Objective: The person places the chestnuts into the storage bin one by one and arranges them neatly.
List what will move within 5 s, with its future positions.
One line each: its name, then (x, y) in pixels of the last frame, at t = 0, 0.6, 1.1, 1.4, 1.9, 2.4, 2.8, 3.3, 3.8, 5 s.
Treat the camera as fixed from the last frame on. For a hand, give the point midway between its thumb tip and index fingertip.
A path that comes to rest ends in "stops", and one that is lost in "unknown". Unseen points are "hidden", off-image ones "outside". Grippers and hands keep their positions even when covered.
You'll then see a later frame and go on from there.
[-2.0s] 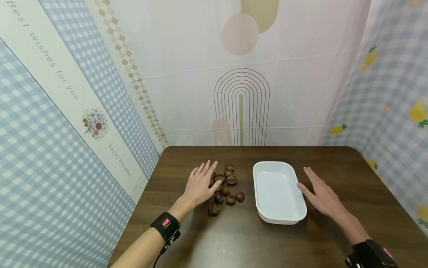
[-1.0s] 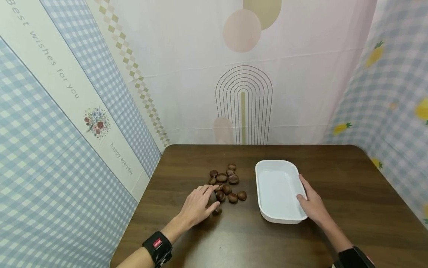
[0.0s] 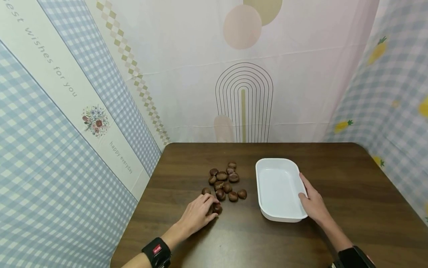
brown chestnut: (217, 208) (218, 209) (219, 209) (219, 206) (221, 200) (224, 196) (229, 195) (237, 193) (248, 192) (274, 193)
left hand: (220, 208) (221, 209) (221, 208) (222, 205) (225, 200) (229, 197) (232, 195) (240, 193) (252, 193) (276, 193)

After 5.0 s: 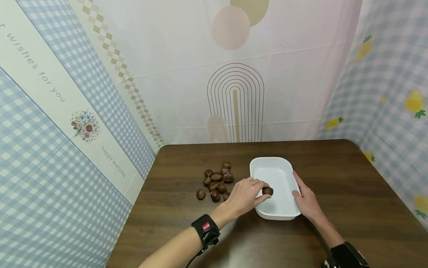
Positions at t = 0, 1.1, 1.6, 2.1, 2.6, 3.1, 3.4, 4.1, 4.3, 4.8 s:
brown chestnut: (267, 191) (285, 196) (289, 201) (291, 204) (291, 208) stops
left hand: (270, 191) (288, 194) (291, 199) (294, 203) (295, 205) (294, 204) (294, 205) (292, 206) (292, 206) (290, 200)

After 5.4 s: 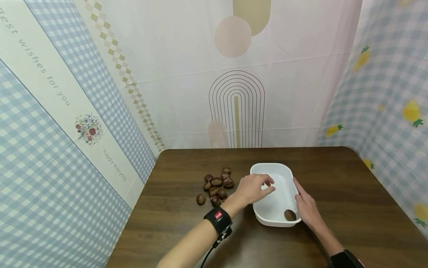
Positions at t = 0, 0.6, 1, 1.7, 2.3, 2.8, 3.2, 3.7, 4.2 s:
brown chestnut: (201, 199) (201, 199) (201, 199) (201, 199) (201, 199) (201, 198) (200, 192) (206, 185) (218, 178)
left hand: (275, 186) (246, 177) (223, 180) (206, 193) (205, 197) (204, 197) (203, 191) (208, 183) (220, 177)

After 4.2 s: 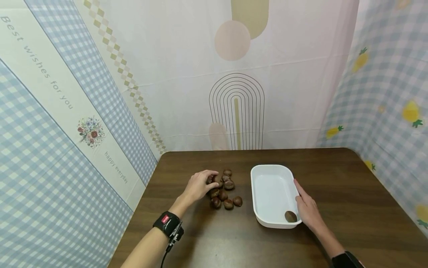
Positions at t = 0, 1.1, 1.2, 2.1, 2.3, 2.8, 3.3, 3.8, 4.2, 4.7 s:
brown chestnut: (217, 179) (254, 179) (258, 180) (279, 188) (282, 190) (287, 196) (289, 200) (290, 203) stops
left hand: (220, 179) (257, 179) (262, 180) (284, 188) (286, 190) (292, 195) (294, 199) (294, 203) (294, 203) (292, 199)

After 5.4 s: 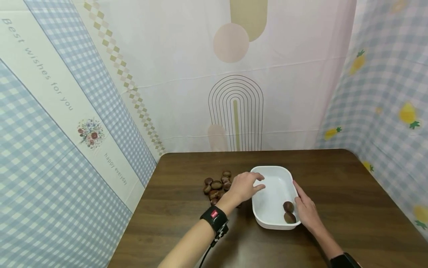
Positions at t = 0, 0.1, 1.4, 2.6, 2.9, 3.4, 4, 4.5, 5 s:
dark brown chestnut: (214, 203) (214, 203) (214, 203) (215, 204) (216, 205) (220, 200) (234, 188) (246, 184) (258, 184)
left hand: (266, 183) (262, 182) (222, 198) (220, 203) (219, 203) (224, 199) (239, 188) (251, 183) (263, 183)

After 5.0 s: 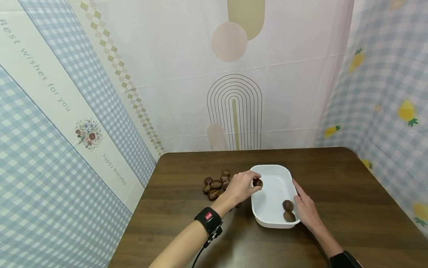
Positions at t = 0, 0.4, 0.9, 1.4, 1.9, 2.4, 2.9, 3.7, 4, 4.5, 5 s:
dark brown chestnut: (257, 183) (266, 184) (274, 186) (282, 190) (285, 193) stops
left hand: (263, 182) (271, 183) (279, 185) (286, 189) (290, 191) (290, 192) (288, 191) (256, 173) (241, 171) (216, 176) (210, 183)

